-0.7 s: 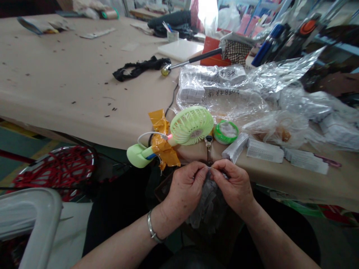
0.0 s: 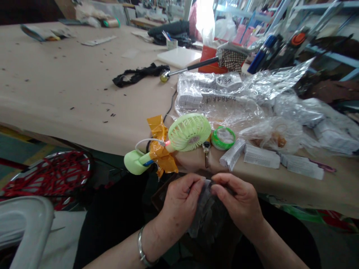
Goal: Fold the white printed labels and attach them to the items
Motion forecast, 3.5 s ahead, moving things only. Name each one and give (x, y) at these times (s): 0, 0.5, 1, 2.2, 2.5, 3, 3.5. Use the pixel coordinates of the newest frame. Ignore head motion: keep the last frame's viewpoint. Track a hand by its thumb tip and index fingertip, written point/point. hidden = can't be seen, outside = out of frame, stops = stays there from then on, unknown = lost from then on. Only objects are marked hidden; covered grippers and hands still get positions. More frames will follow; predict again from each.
white printed label: hidden hidden hidden (259, 174) (235, 206) hidden hidden
left hand: (201, 183)/(206, 189) (195, 197)/(200, 198) (209, 205)/(214, 210) (236, 192)/(239, 196) (240, 193)/(245, 196) (245, 199)/(244, 198) (233, 195)/(234, 197)
right hand: (216, 187)/(213, 186) (231, 151)/(230, 140) (235, 178)/(232, 168) (262, 181)/(257, 176) (244, 214)/(238, 218) (242, 218)/(237, 215) (289, 188)/(293, 175)

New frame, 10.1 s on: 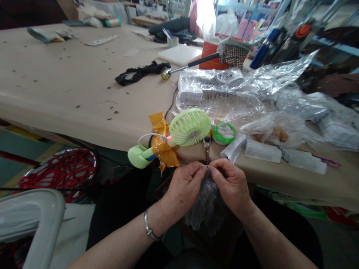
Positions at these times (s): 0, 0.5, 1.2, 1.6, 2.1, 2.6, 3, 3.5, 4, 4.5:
white printed label bundle: hidden hidden (236, 186) (228, 195) (235, 200) (236, 201) (231, 203) (233, 200) (222, 200) (224, 205)
left hand: (206, 170)/(209, 180) (196, 184)/(200, 180) (242, 180)/(243, 183) (235, 183)/(236, 184) (247, 185)/(247, 187) (251, 188)/(249, 189) (240, 188)/(239, 191) (239, 189)/(242, 191) (233, 187)/(231, 189) (231, 190)/(235, 195)
right hand: (212, 169)/(210, 171) (235, 170)/(236, 157) (246, 202)/(240, 192) (254, 171)/(254, 158) (244, 201)/(238, 203) (239, 206)/(234, 208) (285, 177)/(300, 162) (272, 202)/(268, 200) (227, 209)/(222, 210) (235, 195)/(235, 190)

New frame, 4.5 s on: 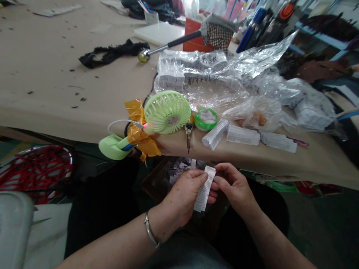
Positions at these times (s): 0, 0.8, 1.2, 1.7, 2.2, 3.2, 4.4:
white printed label bundle: (205, 189) (203, 206) (200, 197) (196, 195) (190, 190) (188, 162) hidden
left hand: (211, 174)/(216, 179) (219, 194)/(218, 205) (213, 185)/(213, 192) (209, 182)/(210, 189) (199, 178)/(202, 186) (185, 157)/(190, 161) unknown
right hand: (215, 179)/(216, 174) (214, 198)/(206, 189) (210, 184)/(205, 169) (207, 181)/(203, 169) (197, 171)/(198, 175) (193, 157)/(193, 161) (218, 153)/(214, 143)

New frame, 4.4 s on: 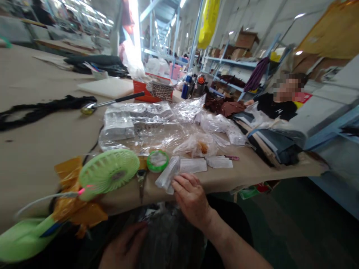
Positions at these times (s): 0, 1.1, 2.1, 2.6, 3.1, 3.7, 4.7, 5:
white printed label bundle: (171, 185) (174, 222) (182, 229) (181, 230) (179, 233) (174, 234) (178, 256) (175, 255)
right hand: (177, 192)/(171, 184) (193, 187)/(188, 181) (191, 233)/(186, 226) (219, 183)/(219, 175) (221, 182)/(218, 174) (181, 240)/(171, 246) (186, 241)/(175, 229) (180, 241)/(170, 229)

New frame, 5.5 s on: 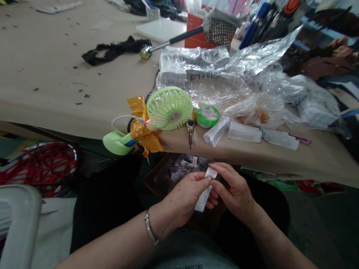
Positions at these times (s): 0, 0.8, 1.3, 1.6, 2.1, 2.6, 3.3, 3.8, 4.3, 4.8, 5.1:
white printed label bundle: (206, 190) (196, 183) (190, 167) (189, 162) (189, 158) (189, 157) hidden hidden hidden hidden hidden
white printed label bundle: hidden hidden hidden hidden hidden hidden hidden hidden (221, 148) (217, 169) (217, 170)
left hand: (218, 178)/(220, 185) (202, 173)/(206, 183) (194, 168)/(198, 174) (187, 158)/(191, 160) (185, 153)/(189, 157) (185, 151)/(189, 155) (179, 165)/(183, 163) (188, 171)/(192, 173) (219, 154)/(224, 161) (223, 159)/(225, 160) (222, 159)/(226, 161)
right hand: (213, 181)/(208, 166) (201, 169)/(203, 169) (194, 164)/(195, 167) (192, 158)/(191, 160) (194, 154)/(192, 156) (194, 152)/(193, 155) (209, 129)/(209, 114) (215, 154)/(215, 140) (226, 163)/(219, 162) (233, 152)/(238, 137) (242, 154)/(238, 153)

